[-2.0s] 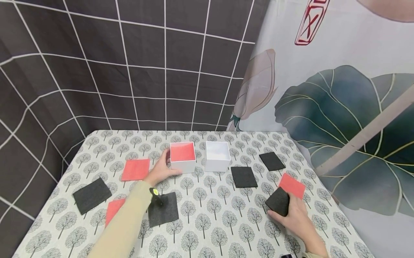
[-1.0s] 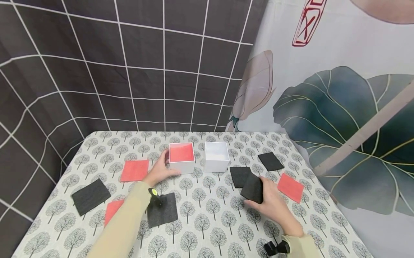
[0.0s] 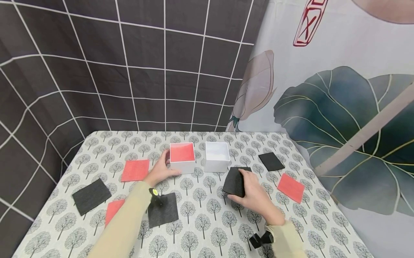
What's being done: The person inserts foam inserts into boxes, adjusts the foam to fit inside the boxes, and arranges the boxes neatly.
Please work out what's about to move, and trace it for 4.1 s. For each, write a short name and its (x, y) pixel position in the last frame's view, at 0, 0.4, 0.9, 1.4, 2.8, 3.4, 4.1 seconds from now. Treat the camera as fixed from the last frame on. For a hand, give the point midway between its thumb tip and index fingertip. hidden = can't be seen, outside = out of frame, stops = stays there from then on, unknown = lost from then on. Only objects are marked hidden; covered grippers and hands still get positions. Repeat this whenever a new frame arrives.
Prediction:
black square foam insert: (234, 182) (227, 179) (218, 176) (212, 174) (216, 162) (217, 153) (215, 150)
right hand: (237, 183) (228, 180) (220, 177) (213, 176) (218, 163) (218, 153) (216, 150)

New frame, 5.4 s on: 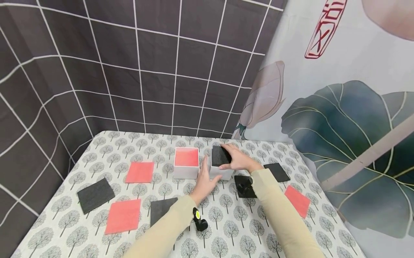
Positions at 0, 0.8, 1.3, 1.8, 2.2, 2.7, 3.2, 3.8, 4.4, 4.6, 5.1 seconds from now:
right hand: (221, 156) (221, 158) (220, 159) (219, 159) (230, 155) (232, 156) (231, 159) (228, 161) (229, 157) (235, 153) (245, 162)

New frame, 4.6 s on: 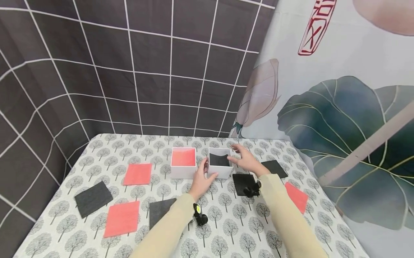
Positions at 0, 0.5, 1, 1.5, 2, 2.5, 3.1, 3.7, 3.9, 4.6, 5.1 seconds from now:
black square foam insert: (245, 184) (245, 184) (242, 184) (242, 184) (244, 179) (245, 170) (240, 159) (228, 154) (225, 154) (219, 154) (219, 155)
right hand: (232, 152) (242, 160) (245, 182) (246, 185) (248, 180) (248, 170) (242, 159) (231, 154) (228, 153) (222, 153) (221, 156)

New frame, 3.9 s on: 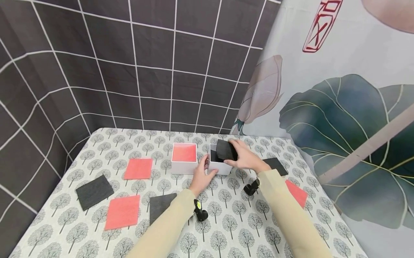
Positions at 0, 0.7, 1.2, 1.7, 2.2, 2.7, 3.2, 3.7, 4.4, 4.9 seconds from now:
black square foam insert: (226, 150) (221, 150) (220, 152) (220, 153) stops
right hand: (229, 150) (223, 149) (222, 153) (221, 153) (220, 154) (220, 155) (219, 157) (221, 157) (233, 149) (255, 147)

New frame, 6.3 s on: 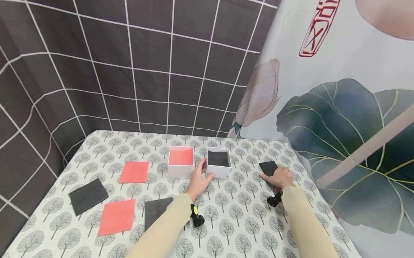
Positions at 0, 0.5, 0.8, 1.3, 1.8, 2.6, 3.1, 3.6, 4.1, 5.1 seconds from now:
black square foam insert: (268, 168) (266, 168) (263, 168) (262, 165) (258, 165) (248, 163) (242, 160) (234, 157) (226, 155) (220, 157)
right hand: (274, 175) (273, 173) (272, 172) (268, 169) (265, 166) (253, 164) (248, 161) (239, 158) (231, 155) (225, 157)

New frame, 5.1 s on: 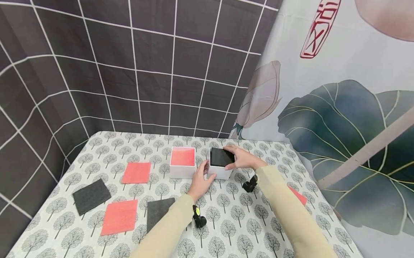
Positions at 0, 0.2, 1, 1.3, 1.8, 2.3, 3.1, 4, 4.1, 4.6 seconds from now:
left hand: (215, 167) (215, 167) (215, 167) (215, 167) (215, 167) (215, 167) (215, 166) (213, 169) (212, 171) (189, 184)
right hand: (227, 158) (226, 158) (231, 156) (229, 158) (226, 160) (217, 159) (216, 159) (228, 157) (232, 159) (256, 172)

